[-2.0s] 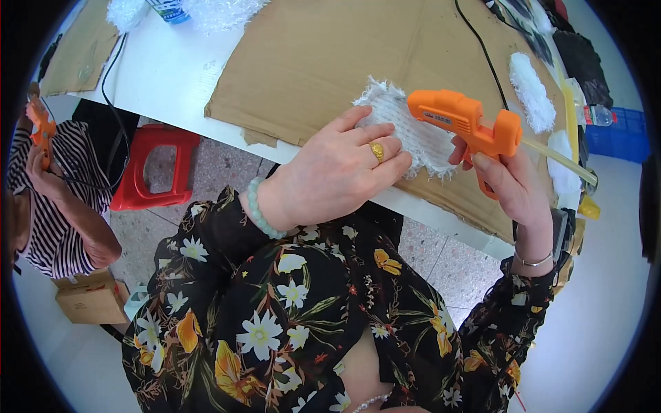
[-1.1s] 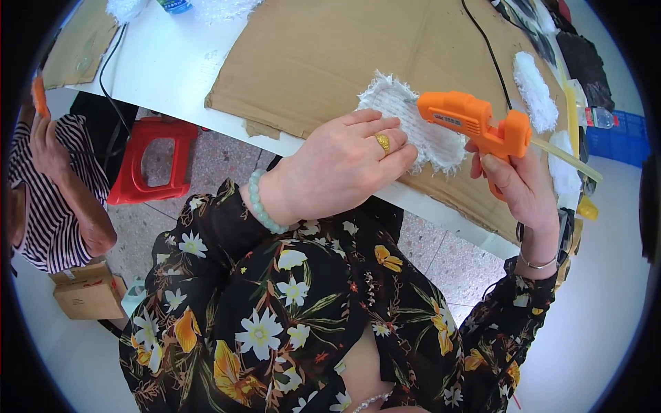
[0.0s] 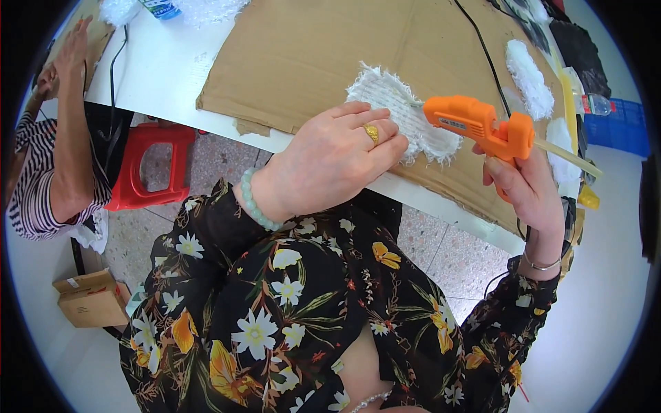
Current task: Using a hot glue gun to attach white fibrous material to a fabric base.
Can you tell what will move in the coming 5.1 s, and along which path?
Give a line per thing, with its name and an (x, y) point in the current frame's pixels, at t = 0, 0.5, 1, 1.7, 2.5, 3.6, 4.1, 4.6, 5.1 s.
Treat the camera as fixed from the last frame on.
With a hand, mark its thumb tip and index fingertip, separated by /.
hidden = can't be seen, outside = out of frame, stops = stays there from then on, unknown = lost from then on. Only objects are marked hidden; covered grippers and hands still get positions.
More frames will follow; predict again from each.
orange hot glue gun: (481, 124) (466, 108) (468, 118) (471, 128) (465, 130) (488, 138) (475, 142) stops
white heart-shaped fuzzy fabric piece: (399, 119) (399, 120) (396, 120) (401, 120) (397, 124) (405, 129) (410, 127) (406, 130) (406, 130)
left hand: (384, 157)/(397, 140) (385, 160)/(397, 141) (384, 161)/(397, 143) (382, 156)/(403, 141) (381, 80)/(408, 73) (357, 123)/(389, 111) (362, 121)/(403, 116) (362, 110)/(433, 91) (363, 110)/(434, 89)
right hand: (493, 164)/(480, 140) (477, 145)/(463, 128) (480, 156)/(465, 134) (479, 166)/(471, 142) (471, 170)/(468, 146) (491, 183)/(481, 156) (481, 180)/(468, 157) stops

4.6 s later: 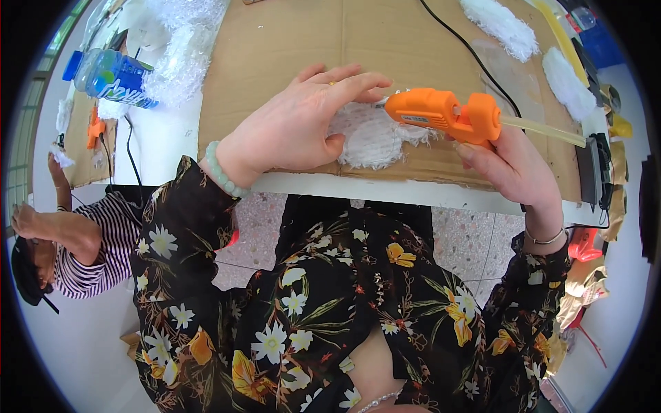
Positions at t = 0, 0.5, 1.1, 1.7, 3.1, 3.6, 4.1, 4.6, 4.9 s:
orange hot glue gun: (449, 114) (449, 114) (477, 113) (487, 107) (477, 76) (467, 75) (498, 92) (474, 140) (456, 127)
left hand: (329, 128)/(383, 83) (328, 127)/(382, 80) (330, 127)/(385, 84) (329, 127)/(386, 87) (395, 157)/(405, 139) (386, 155)/(402, 143) (383, 168)/(403, 148) (384, 187)/(402, 157) (382, 188)/(401, 159)
right hand: (462, 151)/(451, 136) (467, 153)/(452, 133) (490, 147)/(473, 126) (499, 149)/(482, 118) (479, 95)/(452, 79) (463, 96)/(444, 81) (493, 124)/(469, 95) (482, 178)/(461, 148) (466, 165)/(449, 141)

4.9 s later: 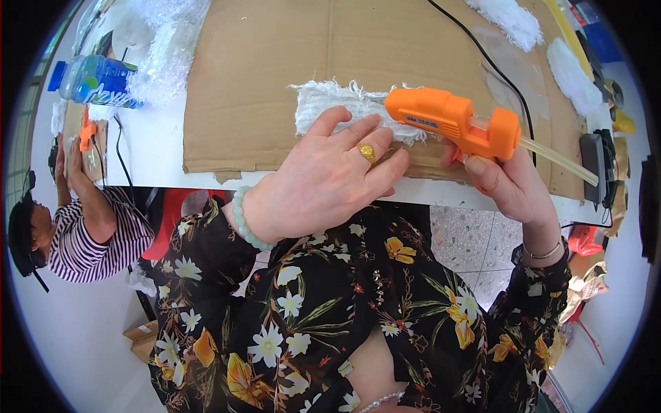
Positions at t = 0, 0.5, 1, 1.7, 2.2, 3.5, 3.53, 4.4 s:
orange hot glue gun: (458, 121) (456, 117) (475, 119) (490, 119) (495, 121) (477, 121) (476, 121) (486, 120)
white heart-shaped fuzzy fabric piece: (358, 116) (357, 116) (359, 115) (365, 114) (363, 116) (366, 126) (366, 127) (377, 124)
left hand: (377, 184)/(397, 154) (377, 181)/(396, 154) (377, 178)/(394, 153) (378, 179)/(395, 153) (377, 178)/(393, 153) (377, 91)/(406, 75) (375, 89)/(403, 72) (378, 105)/(420, 82)
right hand: (468, 163)/(450, 134) (463, 156)/(452, 138) (481, 158)/(471, 137) (497, 158)/(486, 137) (503, 161)/(493, 143) (485, 157)/(476, 142) (485, 157)/(475, 142) (493, 160)/(483, 137)

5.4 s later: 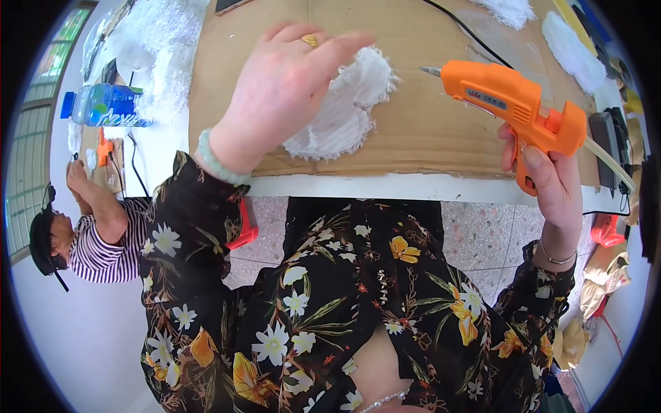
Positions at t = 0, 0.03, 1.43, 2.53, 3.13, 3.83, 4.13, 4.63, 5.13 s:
orange hot glue gun: (522, 109) (519, 107) (462, 72) (473, 71) (462, 69) (475, 66) (486, 65) (520, 46) (486, 59)
white heart-shaped fuzzy fabric piece: (338, 106) (336, 106) (348, 101) (349, 108) (347, 108) (344, 106) (345, 107) (354, 107) (355, 106)
left hand: (336, 57)/(361, 37) (339, 56)/(364, 36) (372, 186)/(419, 130) (377, 187)/(411, 134) (375, 189)/(408, 135) (379, 177)/(396, 129) (380, 179)/(397, 130) (383, 181)/(401, 135) (386, 180)/(396, 138)
right hand: (527, 151)/(510, 112) (527, 149)/(508, 109) (470, 110)/(460, 91) (492, 107)/(475, 88) (478, 104)/(465, 89) (491, 108)/(478, 85) (502, 102)/(483, 65) (526, 93)/(496, 61) (490, 97)/(486, 82)

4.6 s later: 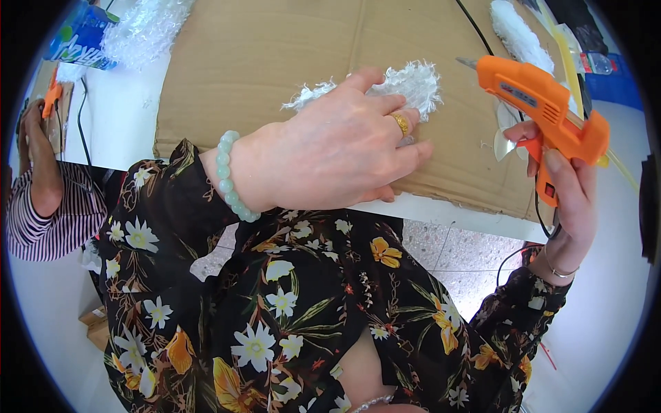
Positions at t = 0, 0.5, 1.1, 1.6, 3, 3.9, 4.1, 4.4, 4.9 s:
orange hot glue gun: (547, 110) (512, 105) (509, 102) (511, 111) (498, 125) (489, 128) (496, 125) stops
white heart-shaped fuzzy fabric piece: (370, 103) (370, 101) (371, 101) (370, 101) (388, 123) stops
left hand: (380, 185)/(415, 145) (384, 185)/(409, 147) (378, 187)/(414, 148) (383, 182)/(405, 146) (375, 113)/(437, 102) (359, 86)/(412, 74) (357, 88)/(411, 75) (358, 88)/(413, 75) (363, 88)/(415, 76)
right hand: (539, 147)/(521, 111) (509, 139)/(499, 120) (506, 128)/(500, 128) (505, 141)/(505, 125) (494, 160)/(498, 149) (482, 168)/(481, 143) (491, 161)/(490, 131) (493, 159)/(492, 128) (496, 156)/(495, 133)

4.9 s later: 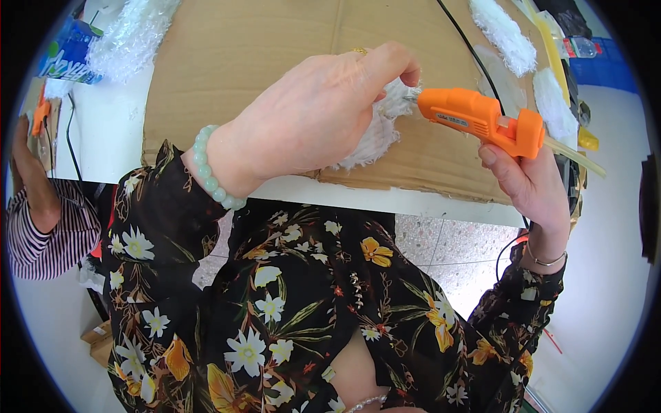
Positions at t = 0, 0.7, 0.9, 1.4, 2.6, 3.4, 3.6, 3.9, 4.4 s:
orange hot glue gun: (487, 120) (485, 121) (486, 117) (523, 113) (510, 124) (513, 126) (513, 129) (514, 126) (557, 166)
white heart-shaped fuzzy fabric piece: (376, 122) (376, 119) (372, 113) (351, 97) (339, 117) (332, 118) stops
left hand: (345, 91)/(397, 76) (348, 89)/(398, 75) (350, 85)/(397, 71) (356, 43)/(389, 34) (371, 64)/(405, 68) (358, 60)/(399, 69) (351, 67)/(391, 75) (348, 69)/(383, 77) (357, 61)/(403, 74)
right hand: (483, 153)/(482, 129) (480, 156)/(485, 141) (488, 154)/(488, 139) (536, 126)/(507, 116) (519, 134)/(495, 122) (526, 137)/(496, 135) (525, 139)/(495, 136) (529, 138)/(499, 134) (566, 187)/(547, 178)

